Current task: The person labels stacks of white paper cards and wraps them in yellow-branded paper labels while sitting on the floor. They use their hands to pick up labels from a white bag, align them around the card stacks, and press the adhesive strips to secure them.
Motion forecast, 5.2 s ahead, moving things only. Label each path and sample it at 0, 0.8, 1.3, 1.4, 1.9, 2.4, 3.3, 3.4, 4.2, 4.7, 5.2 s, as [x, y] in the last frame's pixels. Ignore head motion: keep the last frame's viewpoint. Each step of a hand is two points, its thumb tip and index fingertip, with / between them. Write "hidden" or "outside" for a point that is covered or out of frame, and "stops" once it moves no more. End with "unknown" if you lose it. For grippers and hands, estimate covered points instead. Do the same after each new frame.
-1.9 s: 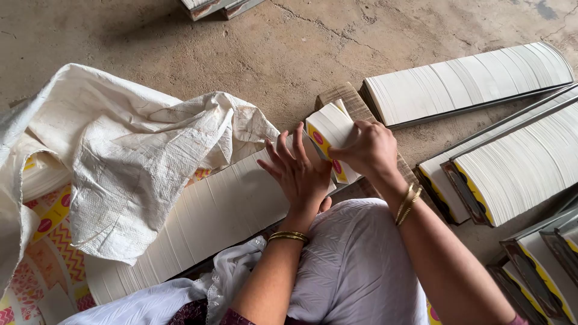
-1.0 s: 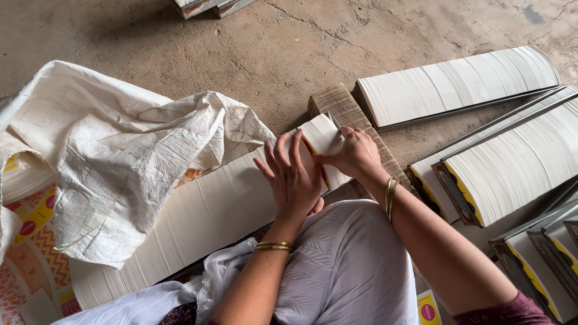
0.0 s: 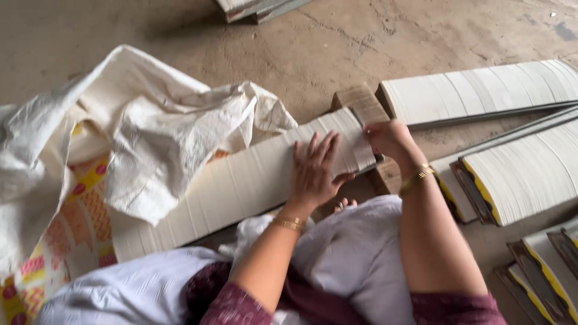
left hand: [354, 177]/[336, 135] [369, 168]/[345, 123] [374, 171]/[358, 125] [371, 165]/[353, 123] [372, 178]/[363, 132] [358, 165]/[347, 128] [376, 133]/[362, 104] [371, 117]/[359, 94] [361, 127]/[347, 101] [339, 192]/[336, 157] [344, 192]/[343, 155]
right hand: [366, 135]/[364, 133] [365, 134]/[360, 126] [368, 138]/[357, 127] [374, 140]/[351, 127] [360, 137]/[352, 120] [367, 137]/[354, 122] [368, 138]/[362, 109] [368, 138]/[363, 108] [376, 158]/[362, 127] [383, 150]/[360, 126] [375, 151]/[356, 127]

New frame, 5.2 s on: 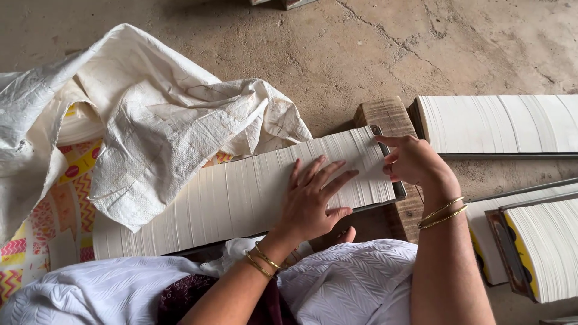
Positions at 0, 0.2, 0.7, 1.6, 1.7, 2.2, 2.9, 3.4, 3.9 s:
left hand: [351, 213]/[356, 172] [351, 221]/[353, 176] [356, 210]/[364, 177] [381, 204]/[393, 188] [382, 203]/[394, 188] [334, 190]/[324, 155] [308, 169]/[287, 135] [341, 211]/[344, 168] [338, 208]/[345, 168]
right hand: [394, 169]/[375, 137] [396, 169]/[375, 137] [397, 171]/[373, 137] [400, 159]/[372, 133] [396, 160]/[371, 132] [386, 161]/[370, 132] [387, 154]/[376, 132] [390, 155]/[374, 136] [385, 158]/[372, 136]

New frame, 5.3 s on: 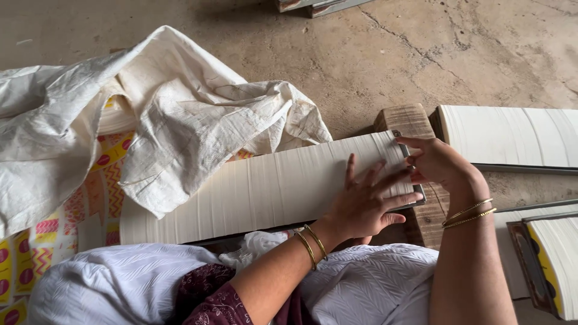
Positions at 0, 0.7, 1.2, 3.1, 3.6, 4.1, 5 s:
white woven sack: [165, 117] [165, 117] [165, 117] [189, 103] [188, 98] [190, 108] [195, 109]
left hand: [404, 223]/[420, 196] [326, 182]/[320, 154] [273, 184]/[259, 158] [123, 132]/[97, 123] [120, 89]/[105, 86] [129, 128]/[132, 95] [138, 122]/[120, 95]
right hand: [419, 166]/[395, 139] [408, 165]/[396, 139] [399, 155]/[402, 146] unknown

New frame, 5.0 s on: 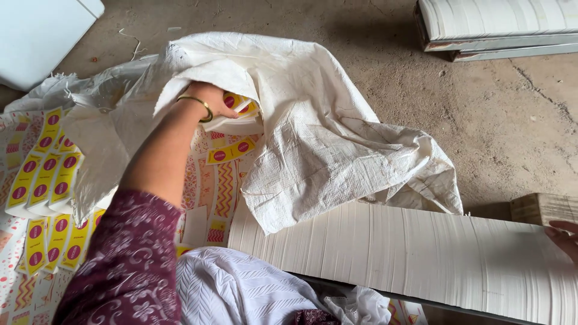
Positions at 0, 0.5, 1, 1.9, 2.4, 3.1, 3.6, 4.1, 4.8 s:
thin stack of yellow-printed paper cards: [226, 100] [141, 226] outside outside outside outside outside outside outside
white woven sack: [289, 117] [269, 156] [257, 147] stops
left hand: [236, 119]/[226, 89] [194, 184]/[186, 169] outside/[208, 316] outside/[134, 299] [144, 309]/[142, 291] [144, 306]/[149, 292] [120, 316]/[134, 288] outside/[123, 279] [161, 304]/[148, 281]
right hand: [547, 231]/[544, 231] [538, 206]/[543, 197] outside outside/[193, 314] outside/[208, 324] outside/[140, 320] outside/[174, 311] outside/[183, 317] outside/[189, 314]

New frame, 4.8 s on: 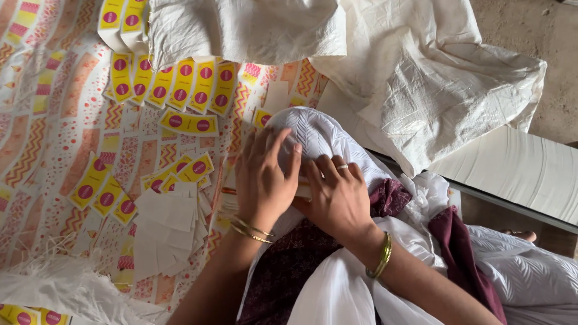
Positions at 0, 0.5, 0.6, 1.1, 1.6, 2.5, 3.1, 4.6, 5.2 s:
thin stack of yellow-printed paper cards: [300, 187] [302, 186] [302, 187] [299, 175] [293, 173] [302, 177] outside outside outside
left hand: [298, 144]/[286, 126] [298, 145]/[288, 125] [296, 143]/[286, 124] [283, 176]/[274, 140] [254, 181]/[257, 138] [283, 178]/[291, 167] [521, 153]/[537, 112] outside outside
right hand: [297, 198]/[308, 164] [294, 193]/[309, 163] [297, 192]/[309, 165] [306, 182]/[307, 164] [305, 185]/[310, 166] [314, 191]/[321, 170] outside outside outside

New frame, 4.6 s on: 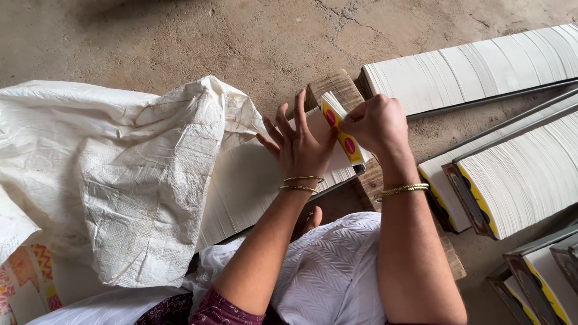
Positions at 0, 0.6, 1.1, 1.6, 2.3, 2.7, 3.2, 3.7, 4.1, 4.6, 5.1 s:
left hand: [340, 131]/[299, 90] [341, 133]/[296, 89] [341, 134]/[294, 89] [343, 133]/[294, 90] [341, 130]/[295, 90] [338, 139]/[312, 106] [358, 158]/[329, 108] [353, 139]/[331, 93] [358, 159]/[334, 104] [352, 173]/[333, 128] [350, 195]/[341, 138]
right hand: [343, 124]/[348, 117] [355, 121]/[358, 115] [347, 121]/[350, 113] [343, 133]/[346, 122] [327, 111]/[339, 102] [336, 143]/[344, 119] [348, 120]/[348, 105] [349, 117]/[356, 104] [349, 110]/[359, 101] stops

